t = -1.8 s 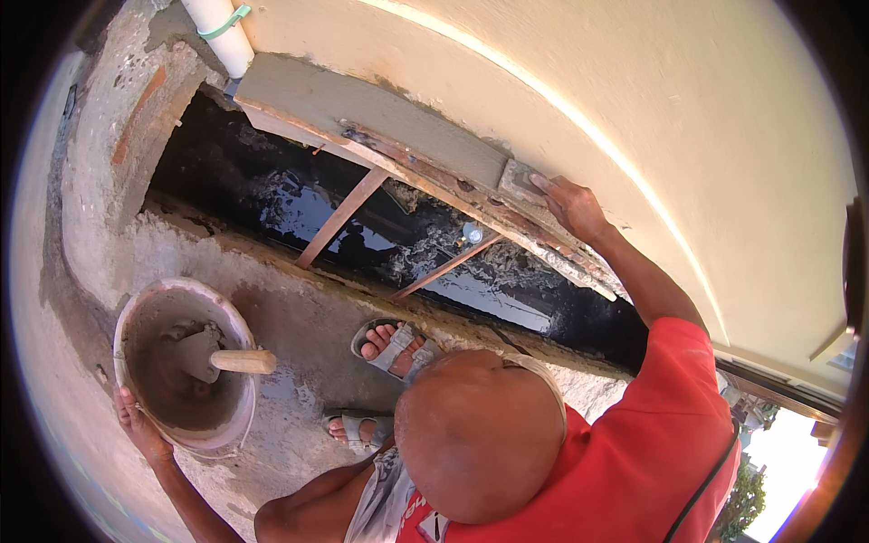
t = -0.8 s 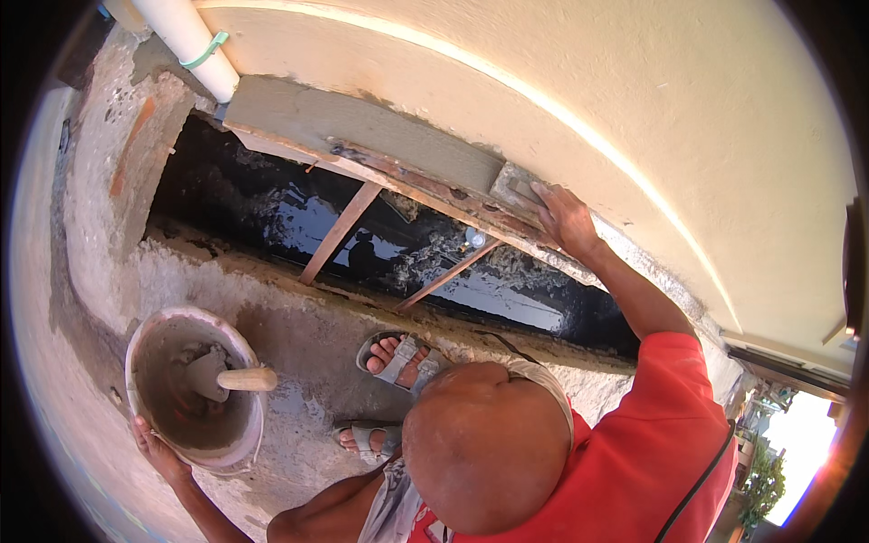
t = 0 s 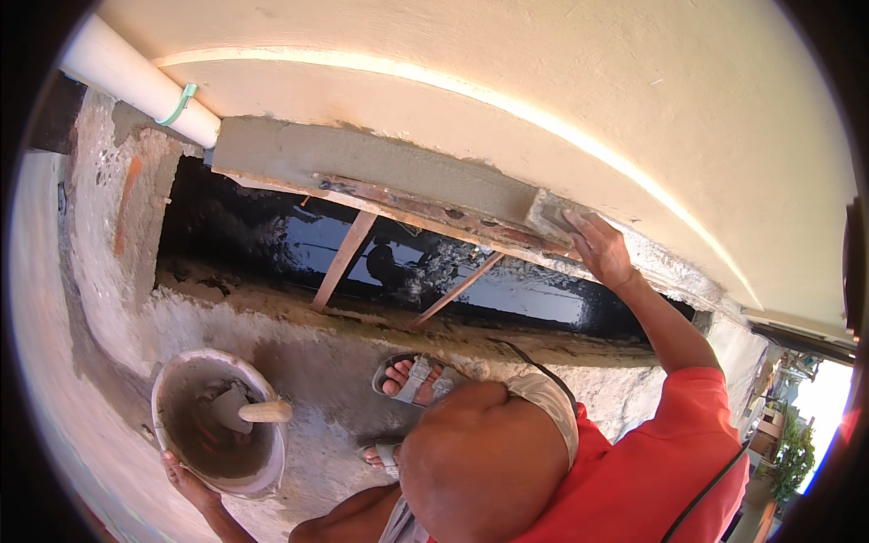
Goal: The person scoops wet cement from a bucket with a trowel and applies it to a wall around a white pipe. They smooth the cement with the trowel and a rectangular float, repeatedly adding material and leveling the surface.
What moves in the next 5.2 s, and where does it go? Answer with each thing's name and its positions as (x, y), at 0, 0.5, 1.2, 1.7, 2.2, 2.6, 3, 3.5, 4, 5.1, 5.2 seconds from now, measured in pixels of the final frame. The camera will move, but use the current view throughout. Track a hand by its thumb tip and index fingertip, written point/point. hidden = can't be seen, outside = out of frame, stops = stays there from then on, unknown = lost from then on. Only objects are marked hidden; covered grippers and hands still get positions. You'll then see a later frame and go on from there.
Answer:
rectangular plastering float: (554, 217) (543, 210) (564, 217) (598, 230) (398, 162) (447, 178) (554, 212) (495, 188) (462, 177) hidden hidden
left hand: (163, 454)/(172, 439) (164, 456)/(174, 442) (164, 458)/(171, 445) (168, 460)/(176, 447) (173, 464)/(179, 449) (170, 464)/(176, 450) (171, 463)/(178, 447) (173, 461)/(178, 447) (176, 462)/(183, 448) (180, 426)/(178, 412) (176, 430)/(176, 413)
right hand: (579, 238)/(570, 209) (566, 230)/(550, 205) (582, 237)/(579, 211) (608, 244)/(607, 221) (431, 180)/(406, 155) (477, 200)/(450, 177) (572, 233)/(560, 209) (526, 207)/(507, 181) (495, 191)/(471, 167) (282, 407)/(266, 386) (280, 412)/(267, 388)

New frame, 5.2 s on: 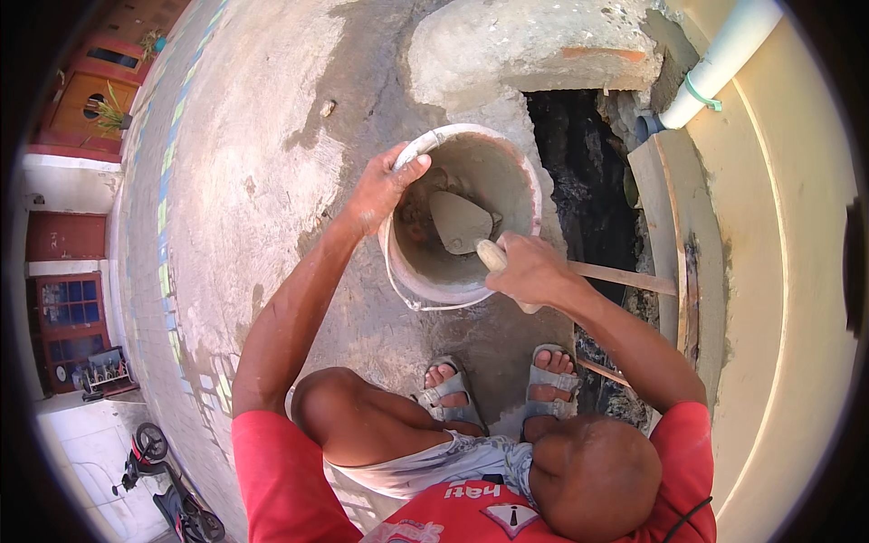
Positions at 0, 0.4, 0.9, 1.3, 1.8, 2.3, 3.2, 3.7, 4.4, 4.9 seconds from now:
white plastic cement bucket: (462, 214) (482, 221) (464, 223) (477, 224) (484, 235) (491, 226) (456, 209) (451, 210) (466, 204) (456, 211)
trowel with wooden handle: (481, 244) (503, 224) (483, 247) (499, 249) (522, 240) (493, 263) (607, 256) (710, 215) (626, 237) (498, 214)
left hand: (433, 158)/(431, 149) (463, 171)/(458, 160) (445, 174)/(444, 162) (467, 175)/(465, 163) (491, 208)/(492, 181) (463, 194)/(459, 175) (403, 155)/(410, 148) (399, 156)/(406, 152) (430, 145)/(433, 140) (425, 159)/(428, 151)
right hand: (501, 278)/(510, 253) (511, 246)/(516, 250) (530, 286)/(499, 252) (537, 273)/(514, 244) (544, 270)/(530, 251) (528, 297)/(496, 265) (624, 312)/(618, 266) (716, 237)/(698, 222) (651, 286)/(643, 239) (536, 243)/(515, 217)

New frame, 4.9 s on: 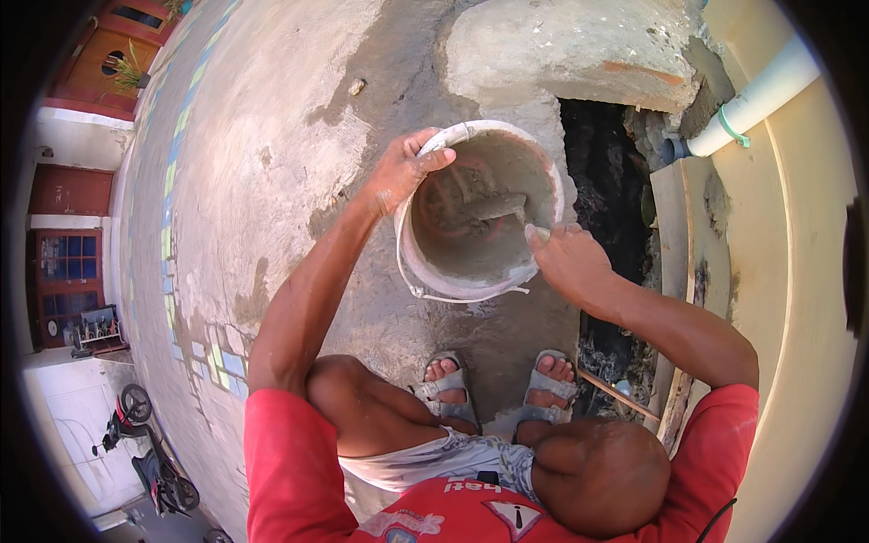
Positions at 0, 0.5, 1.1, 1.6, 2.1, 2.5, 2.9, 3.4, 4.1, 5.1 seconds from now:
white plastic cement bucket: (481, 210) (477, 214) (493, 217) (499, 210) (503, 211) (507, 210) (512, 204) (510, 209) (516, 230) (503, 215)
trowel with wooden handle: (521, 219) (517, 226) (522, 213) (531, 235) (518, 182) (512, 180) (517, 164) (558, 165) (542, 230) (522, 284)
left hand: (457, 154)/(459, 146) (472, 157)/(474, 146) (509, 166)/(507, 154) (501, 149)/(502, 144) (512, 150)/(511, 145) (512, 142)/(511, 140) (515, 133)/(511, 135) (514, 140)/(511, 139) (553, 190)/(547, 178) (510, 155)/(505, 146)
right hand: (554, 251)/(537, 223) (556, 247)/(537, 225) (563, 246)/(542, 215) (565, 265)/(546, 233) (550, 234)/(539, 201) (545, 219)/(533, 187) (561, 210)/(534, 176) (600, 224)/(583, 192) (566, 264)/(561, 238) (558, 313)/(529, 289)

